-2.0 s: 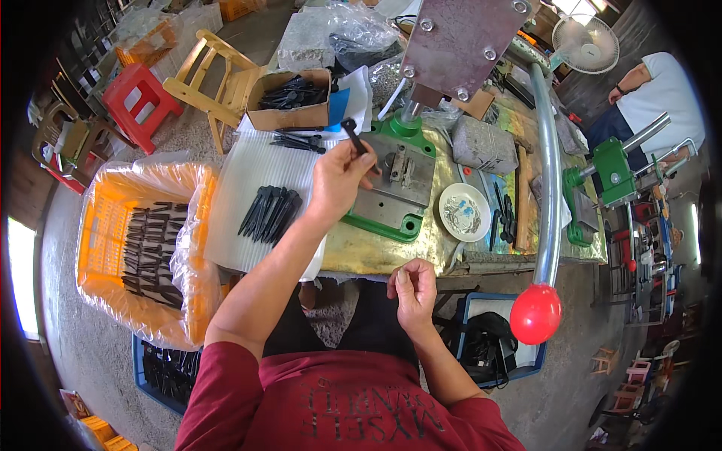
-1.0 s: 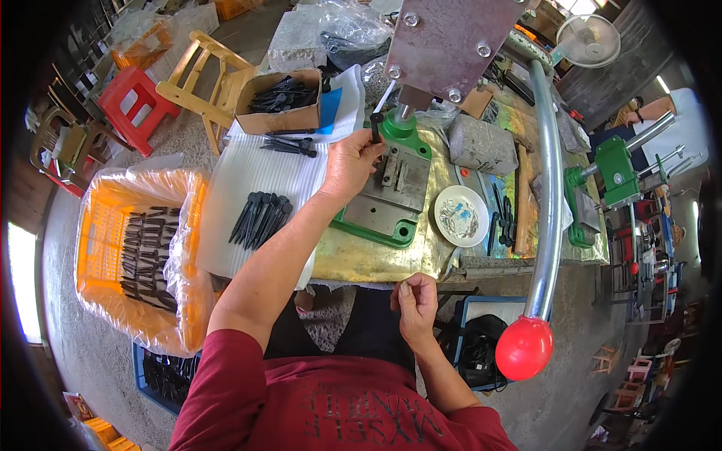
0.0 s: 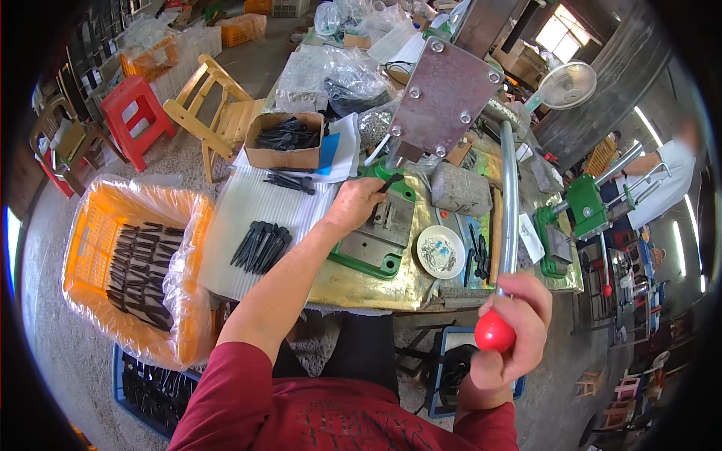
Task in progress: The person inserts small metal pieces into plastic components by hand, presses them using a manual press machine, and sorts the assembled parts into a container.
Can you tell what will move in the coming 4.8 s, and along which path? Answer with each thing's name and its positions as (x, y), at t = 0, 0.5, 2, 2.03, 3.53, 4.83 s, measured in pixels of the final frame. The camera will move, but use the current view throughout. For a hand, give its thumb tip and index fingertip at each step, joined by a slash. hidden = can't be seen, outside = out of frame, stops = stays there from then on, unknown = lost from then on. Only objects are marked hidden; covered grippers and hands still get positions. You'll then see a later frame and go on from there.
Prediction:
black plastic clip: (386, 186) (385, 187) (387, 185) (387, 185) (317, 189) hidden
steel press lever with red knob: (510, 225) (516, 223) (473, 217) (472, 215) (514, 221) (514, 221)
left hand: (384, 196)/(379, 189) (383, 197)/(381, 189) (385, 195)/(383, 186) (384, 195)/(382, 187) (330, 195)/(331, 195) (266, 213)/(262, 204)
right hand: (480, 363)/(501, 301) (490, 321)/(497, 310) (414, 285)/(423, 286) (412, 284)/(422, 285) (414, 323)/(410, 311) (376, 321)/(376, 316)

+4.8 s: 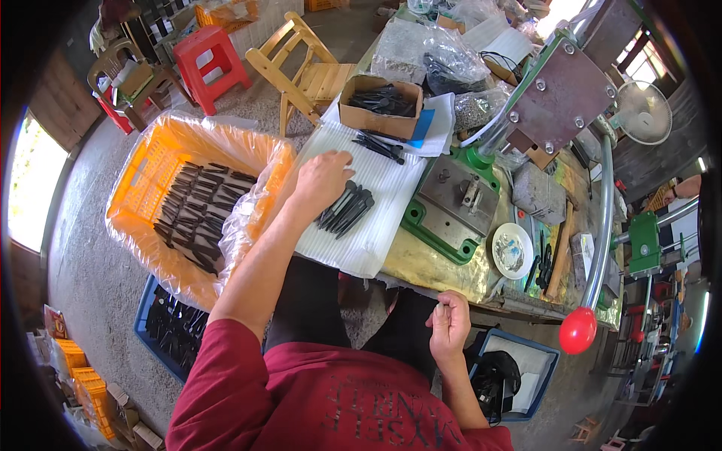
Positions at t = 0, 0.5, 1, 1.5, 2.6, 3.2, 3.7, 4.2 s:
black plastic clip: hidden hidden hidden hidden (428, 260) (432, 284) (423, 281) (424, 283)
left hand: (351, 172)/(347, 163) (373, 142)/(381, 136) (374, 141)/(385, 136) (375, 142)/(383, 139) (433, 255)/(436, 249) (438, 294)/(440, 294) (429, 292)/(431, 288) (427, 297)/(433, 289)
right hand: (440, 305)/(440, 299) (432, 304)/(430, 301) (424, 304)/(424, 298) (420, 305)/(420, 300) (432, 292)/(425, 289) (448, 306)/(440, 309) (516, 262)/(518, 261) (511, 261)/(511, 260)

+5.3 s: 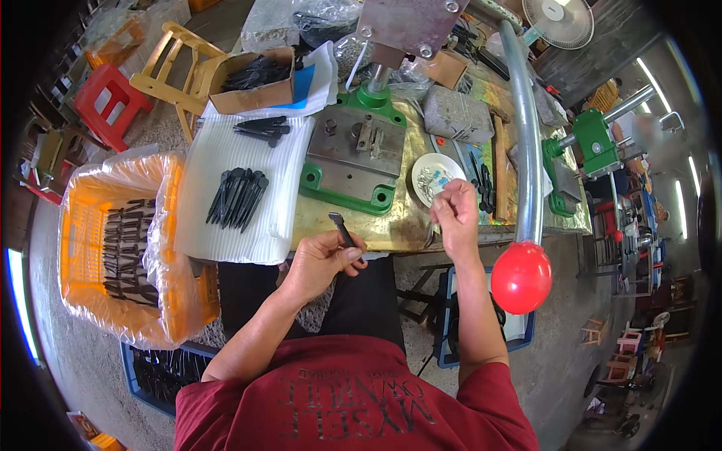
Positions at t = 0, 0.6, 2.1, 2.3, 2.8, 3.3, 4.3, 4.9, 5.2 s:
black plastic clip: (346, 237) (327, 228) (326, 230) (322, 229) (319, 225) (319, 166) (351, 109) (366, 113) (368, 112)
small metal piece: (438, 200) (362, 258) (360, 255) (360, 249) (357, 245) hidden hidden hidden hidden
left hand: (358, 250)/(362, 243) (339, 236)/(348, 232) (342, 239)/(347, 240) (339, 237)/(344, 236) (337, 232)/(342, 231) (338, 174)/(341, 173) (357, 117)/(358, 116) (367, 122)/(364, 114) (368, 123)/(363, 118)
right hand: (438, 200)/(447, 188) (372, 255)/(384, 239) (367, 252)/(378, 242) (367, 248)/(377, 233) (365, 245)/(379, 232) (380, 229)/(388, 221) unknown

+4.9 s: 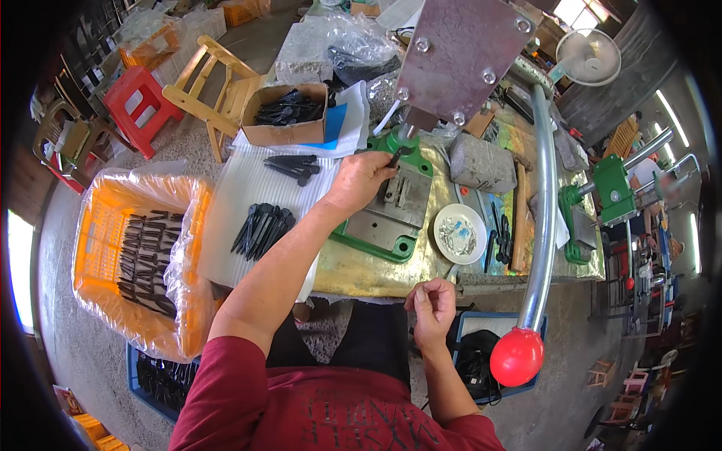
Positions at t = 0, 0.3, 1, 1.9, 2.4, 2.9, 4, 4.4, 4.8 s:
black plastic clip: (394, 161) (396, 161) (400, 160) (400, 160) (403, 161) (401, 162) (400, 157) (399, 151) (296, 155)
steel press lever with red knob: (545, 223) (545, 223) (543, 210) (554, 211) (501, 192) (545, 209) stops
left hand: (394, 170)/(391, 163) (395, 172)/(391, 166) (396, 172)/(391, 166) (399, 171)/(394, 165) (398, 173)/(394, 166) (398, 173)/(395, 164) (400, 167)/(393, 162) (396, 161)/(391, 155) (301, 173)/(297, 170)
right hand: (421, 289)/(427, 285) (461, 227)/(458, 217) (536, 389)/(539, 323) (540, 330)/(527, 328) (431, 273)/(440, 278) (502, 321)/(509, 323) (493, 350)/(498, 318) (485, 345)/(494, 320) (493, 370)/(505, 313)

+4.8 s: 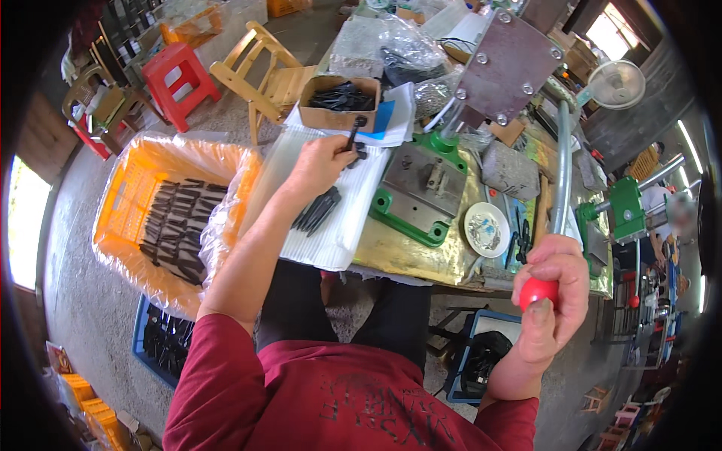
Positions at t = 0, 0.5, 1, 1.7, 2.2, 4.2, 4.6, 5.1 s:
black plastic clip: (352, 138) (294, 188) hidden hidden hidden hidden hidden hidden
steel press lever with red knob: (564, 194) (558, 195) (562, 199) (569, 204) (568, 205) (551, 203) (545, 204) (535, 212)
bunch of black plastic clips: (317, 211) (317, 211) (317, 211) (316, 203) (318, 203) (274, 177) (269, 193) (270, 187)
left hand: (355, 155)/(350, 151) (294, 204)/(286, 199) (302, 198)/(290, 192) (318, 207)/(300, 187) (321, 205)/(300, 185) (296, 177)/(288, 170) (298, 190)/(291, 174) (303, 180)/(296, 174)
right hand: (534, 303)/(536, 271) (541, 299)/(550, 257) (542, 288)/(549, 253) (525, 283)/(540, 260) (527, 282)/(542, 261) (551, 290)/(561, 244) (590, 313)/(587, 236) (507, 278)/(491, 249)

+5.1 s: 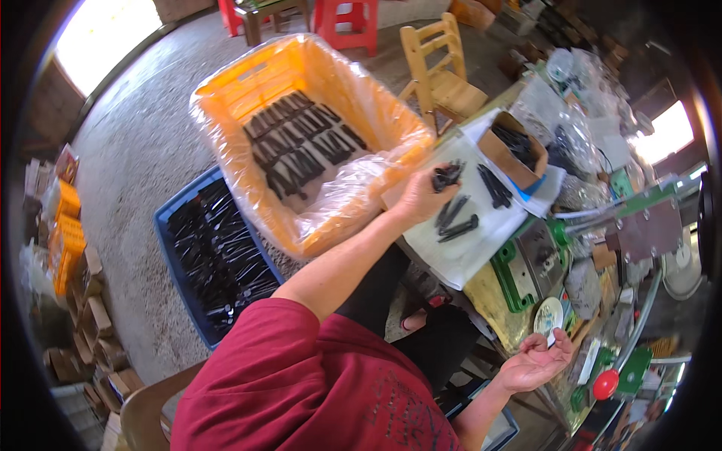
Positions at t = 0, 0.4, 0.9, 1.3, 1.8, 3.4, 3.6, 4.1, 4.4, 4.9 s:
bunch of black plastic clips: (446, 178) (440, 223) (329, 255) (300, 271) (271, 283) (288, 300) (287, 298) (285, 300) (285, 302) (275, 298)
left hand: (455, 188)/(453, 179) (460, 234)/(457, 223) (348, 255)/(341, 244) (318, 271)/(310, 257) (284, 275)/(280, 265) (274, 294)/(283, 275) (276, 294)/(283, 278) (277, 297)/(277, 286) (278, 302)/(277, 294) (265, 302)/(265, 293)
right hand: (565, 363)/(564, 337) (482, 297)/(499, 271) (336, 284)/(344, 231) (313, 293)/(306, 240) (288, 300)/(272, 252) (287, 301)/(279, 290) (287, 304)/(278, 294) (288, 305)/(275, 282) (287, 307)/(276, 272) (276, 299)/(272, 272)

